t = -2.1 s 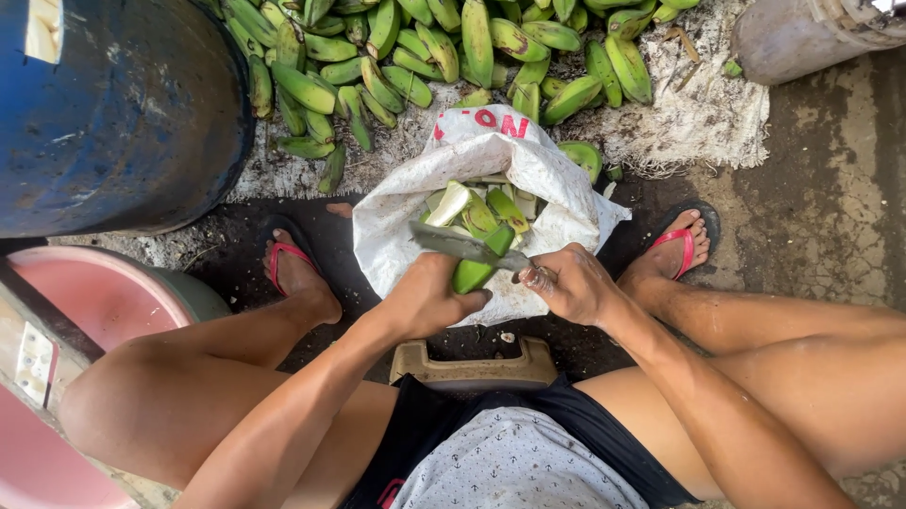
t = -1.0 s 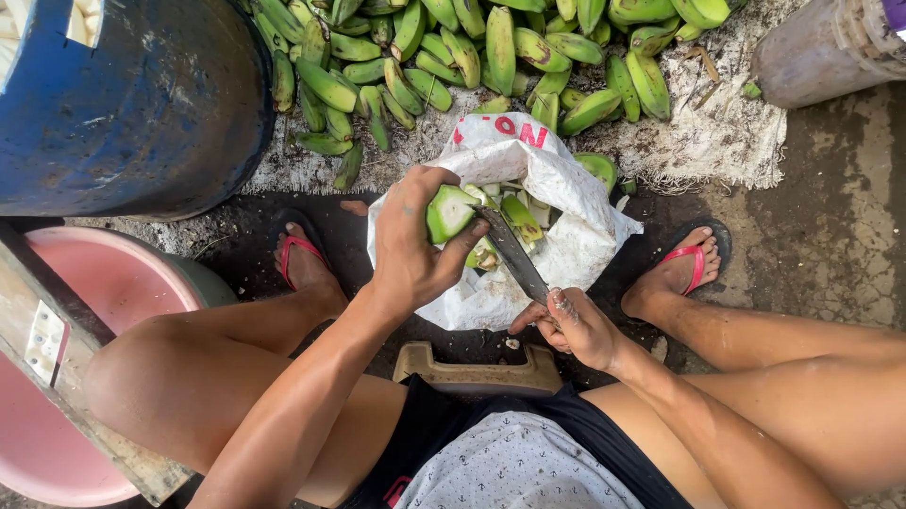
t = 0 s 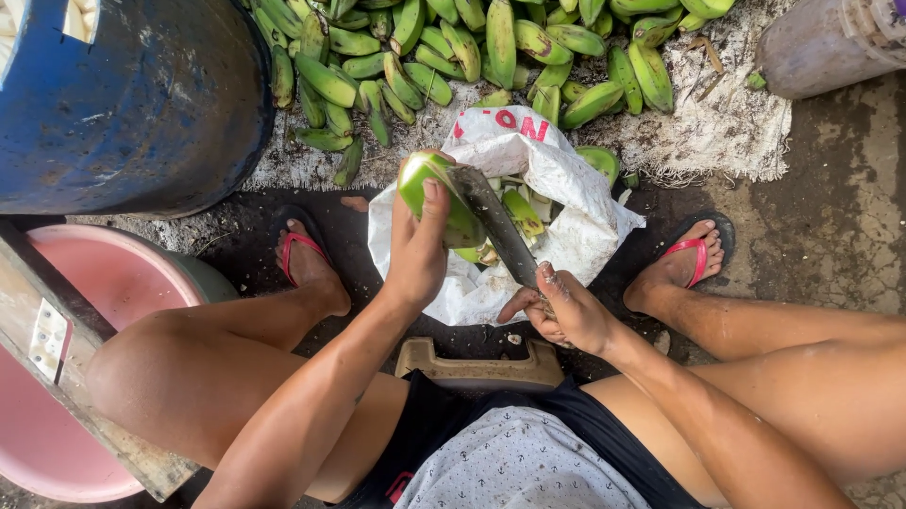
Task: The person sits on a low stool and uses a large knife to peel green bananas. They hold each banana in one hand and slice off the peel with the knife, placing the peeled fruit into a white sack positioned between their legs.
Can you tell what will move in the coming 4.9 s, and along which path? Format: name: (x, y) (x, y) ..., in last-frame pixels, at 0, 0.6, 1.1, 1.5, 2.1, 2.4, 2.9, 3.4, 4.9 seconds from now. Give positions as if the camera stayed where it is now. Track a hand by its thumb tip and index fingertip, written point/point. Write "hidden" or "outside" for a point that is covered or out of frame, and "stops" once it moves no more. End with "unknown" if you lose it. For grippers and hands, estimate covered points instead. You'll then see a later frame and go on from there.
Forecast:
large knife: (504, 236) (501, 223) (541, 147) (537, 151) (547, 159) (568, 133) (614, 104) (546, 132) (531, 144)
green banana: (440, 199) (449, 190) (504, 240) (509, 241) (516, 225) (519, 223) (421, 172) (511, 236) (500, 196)
left hand: (424, 187)/(445, 173) (401, 152)/(454, 143) (498, 194)/(503, 228) (499, 200)/(508, 231) (529, 232)/(509, 199) (512, 212)/(508, 174) (432, 192)/(408, 147) (528, 256)/(515, 196) (521, 224)/(486, 169)
right hand: (542, 265)/(503, 322) (547, 251)/(524, 305) (510, 263)/(514, 257) (523, 248)/(526, 264) (530, 226)/(541, 235) (532, 228)/(553, 230) (570, 205)/(588, 210) (524, 244)/(526, 222) (511, 247)/(520, 233)

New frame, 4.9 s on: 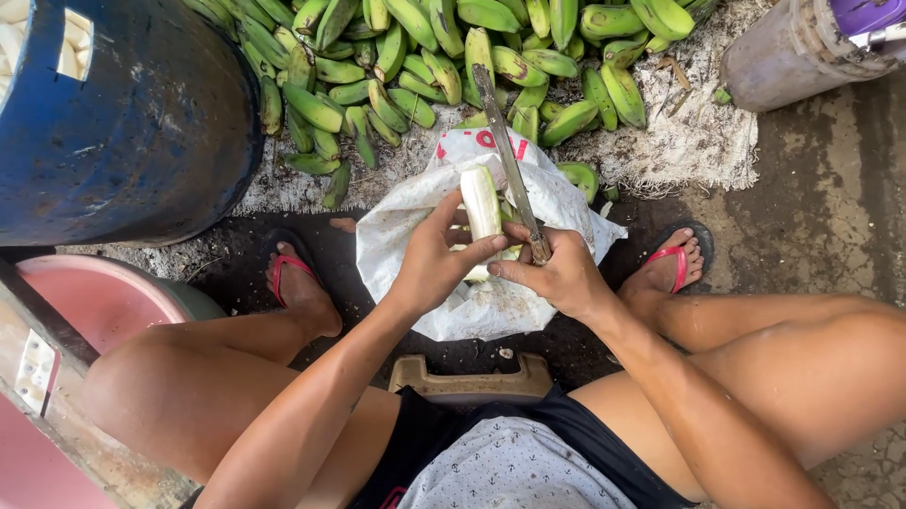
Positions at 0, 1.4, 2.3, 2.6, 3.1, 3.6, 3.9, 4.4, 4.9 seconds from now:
large knife: (510, 163) (543, 144) (532, 196) (511, 177) (545, 181) (571, 123) (573, 132) (623, 152) (622, 189)
green banana: (481, 212) (502, 247) (479, 227) (487, 238) (462, 215) (340, 153) hidden hidden hidden
left hand: (502, 238)/(468, 187) (494, 271)/(495, 232) (497, 247)/(481, 208) (501, 256)/(495, 220) (462, 214)/(454, 187) (298, 129)/(332, 120) (312, 133)/(339, 133) (395, 180)/(386, 181) (502, 95)/(466, 103)
right hand: (495, 261)/(504, 247) (531, 245)/(525, 246) (504, 246)/(505, 217) (502, 255)/(502, 241) (520, 223)/(524, 197) (548, 203)/(551, 182) (544, 207)/(546, 189) (567, 236)/(557, 216) (569, 254)/(553, 247)

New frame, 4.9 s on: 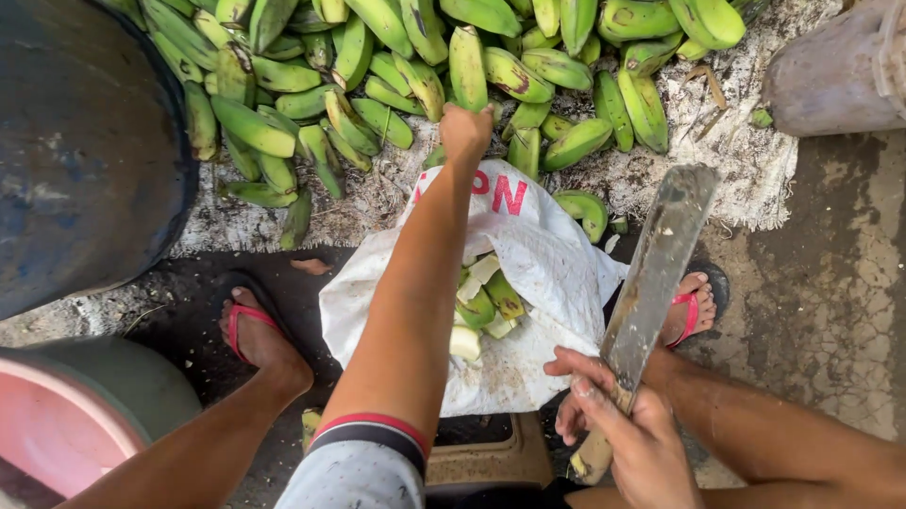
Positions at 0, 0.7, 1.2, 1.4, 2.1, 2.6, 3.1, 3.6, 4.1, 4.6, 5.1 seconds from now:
large knife: (648, 297) (716, 296) (540, 400) (486, 440) (478, 392) (532, 345) (497, 381) (493, 396) (478, 377) (472, 351) (499, 343)
green banana: (469, 69) (425, 291) outside outside outside outside outside hidden outside outside outside
left hand: (493, 107)/(449, 111) (403, 158)/(432, 141) (494, 484)/(481, 378) (511, 482)/(484, 405) (483, 466)/(470, 433) (413, 382)/(407, 318) (453, 439)/(406, 375) (438, 479)/(385, 441) (419, 450)/(400, 394) (394, 406)/(397, 359) (431, 383)/(370, 325)
right hand: (580, 384)/(558, 354) (609, 393)/(587, 356) (550, 474)/(553, 463) (549, 479)/(574, 485) (521, 412)/(554, 432) (570, 393)/(512, 420) (540, 426)/(498, 452) (533, 436)/(491, 472) (520, 428)/(526, 460) (519, 393)/(493, 419) (519, 394)/(493, 432)

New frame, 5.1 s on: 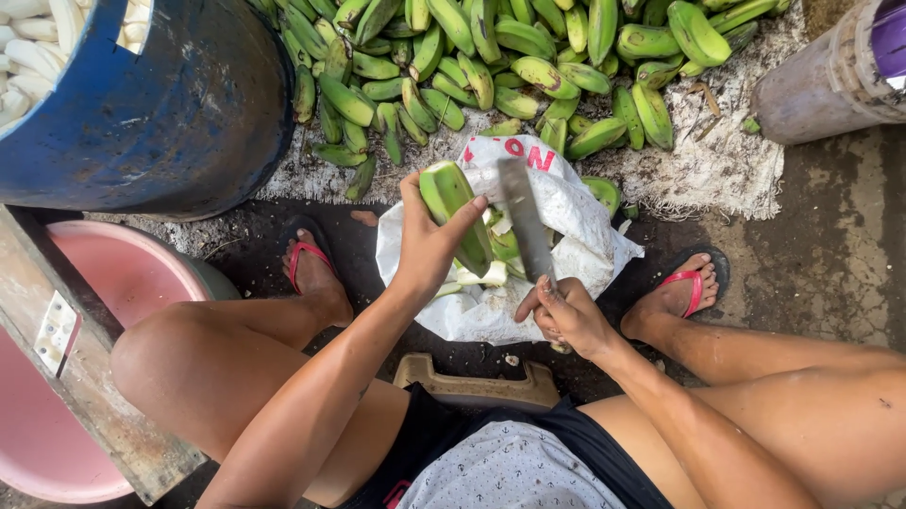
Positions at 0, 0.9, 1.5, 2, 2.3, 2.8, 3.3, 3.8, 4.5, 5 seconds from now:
large knife: (528, 238) (538, 187) (540, 187) (574, 162) (585, 155) (547, 167) (584, 153) (703, 123) (526, 174) (530, 176)
green banana: (456, 216) (515, 272) (517, 280) (523, 276) (521, 267) (515, 271) (497, 250) (424, 183) (511, 234) (515, 246)
left hand: (485, 203)/(442, 176) (526, 278)/(518, 247) (522, 272)/(511, 239) (520, 264)/(516, 227) (519, 253)/(521, 216) (529, 248)/(501, 251) (492, 205)/(492, 200) (448, 175)/(401, 161) (530, 249)/(514, 185) (525, 257)/(511, 201)
right hand: (542, 276)/(516, 320) (512, 266)/(524, 294) (518, 272)/(526, 287) (544, 264)/(543, 262) (549, 259)/(544, 245) (523, 263)/(529, 267) (534, 248)/(538, 237) (585, 213)/(593, 208) (518, 275)/(516, 251) (529, 254)/(539, 276)

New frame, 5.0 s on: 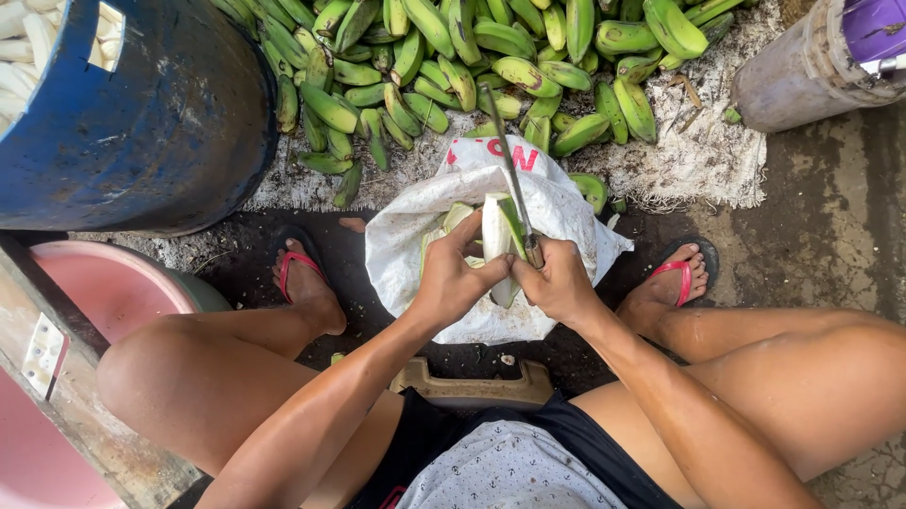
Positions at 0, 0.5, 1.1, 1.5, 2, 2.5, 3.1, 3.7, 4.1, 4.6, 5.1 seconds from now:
large knife: (511, 177) (549, 166) (528, 163) (559, 160) (603, 156) (514, 172) (565, 156) (532, 175) (549, 165) (535, 176) (576, 142)
green banana: (500, 247) (499, 251) (492, 244) (500, 255) (494, 244) (477, 218) (516, 237) (496, 239) (509, 239) (502, 250) (504, 248)
left hand: (510, 257)/(494, 203) (510, 259)/(500, 215) (499, 262)/(486, 222) (503, 274)/(503, 231) (507, 259)/(498, 221) (486, 230)/(468, 204) (463, 236)/(493, 211) (471, 230)/(483, 240) (507, 241)/(489, 247) (487, 232)/(490, 250) (502, 244)/(486, 249)
right hand: (515, 254)/(526, 276) (514, 247)/(518, 272) (516, 238)/(527, 255) (523, 247)/(529, 256) (537, 234)/(539, 244) (495, 273)/(510, 235) (524, 244)/(544, 256) (499, 264)/(507, 251) (518, 270)/(521, 275) (522, 267)/(525, 272) (539, 244)/(533, 232)

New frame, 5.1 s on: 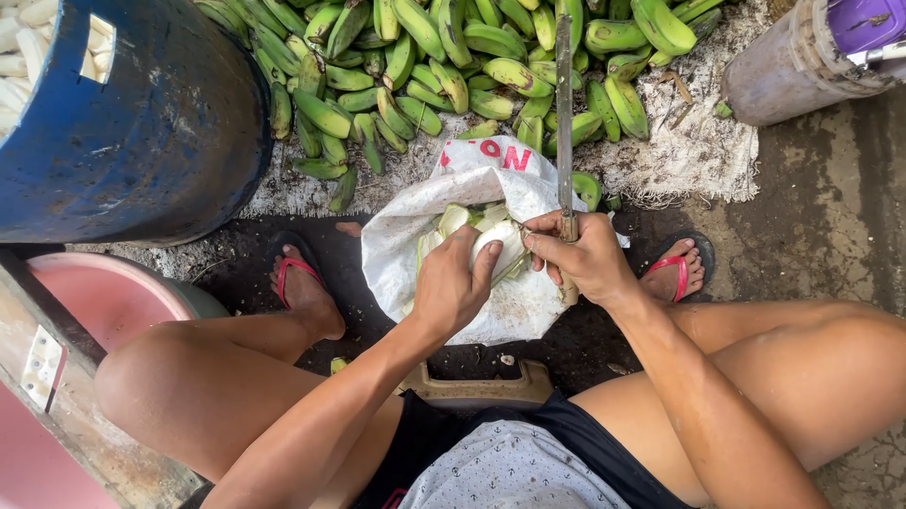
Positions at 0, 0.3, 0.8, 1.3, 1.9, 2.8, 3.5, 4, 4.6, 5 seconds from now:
large knife: (565, 141) (549, 149) (553, 157) (499, 200) (456, 255) (485, 217) (573, 149) (577, 212) (876, 139) (604, 170)
green banana: (497, 249) (496, 251) (484, 255) (470, 243) (471, 230) (487, 270) hidden hidden hidden hidden
white sack with red lettering: (488, 240) (488, 240) (488, 240) (488, 240) (488, 240) (488, 240) (488, 240) (489, 248) (519, 240) (493, 248)
left hand: (494, 245)/(479, 250) (511, 268)/(488, 238) (506, 262)/(498, 261) (490, 256)/(472, 210) (499, 285)/(466, 217) (487, 297)/(499, 241) (351, 151)/(325, 141) (400, 246)/(379, 248) (296, 216)/(311, 197) (368, 213)/(379, 218)
right hand: (531, 243)/(526, 232) (524, 253)/(519, 233) (522, 249)/(525, 233) (521, 255)/(535, 261) (491, 279)/(541, 280) (521, 228)/(561, 294) (543, 225)/(578, 222) (555, 265)/(599, 284) (775, 240)/(794, 204) (609, 230)/(641, 262)

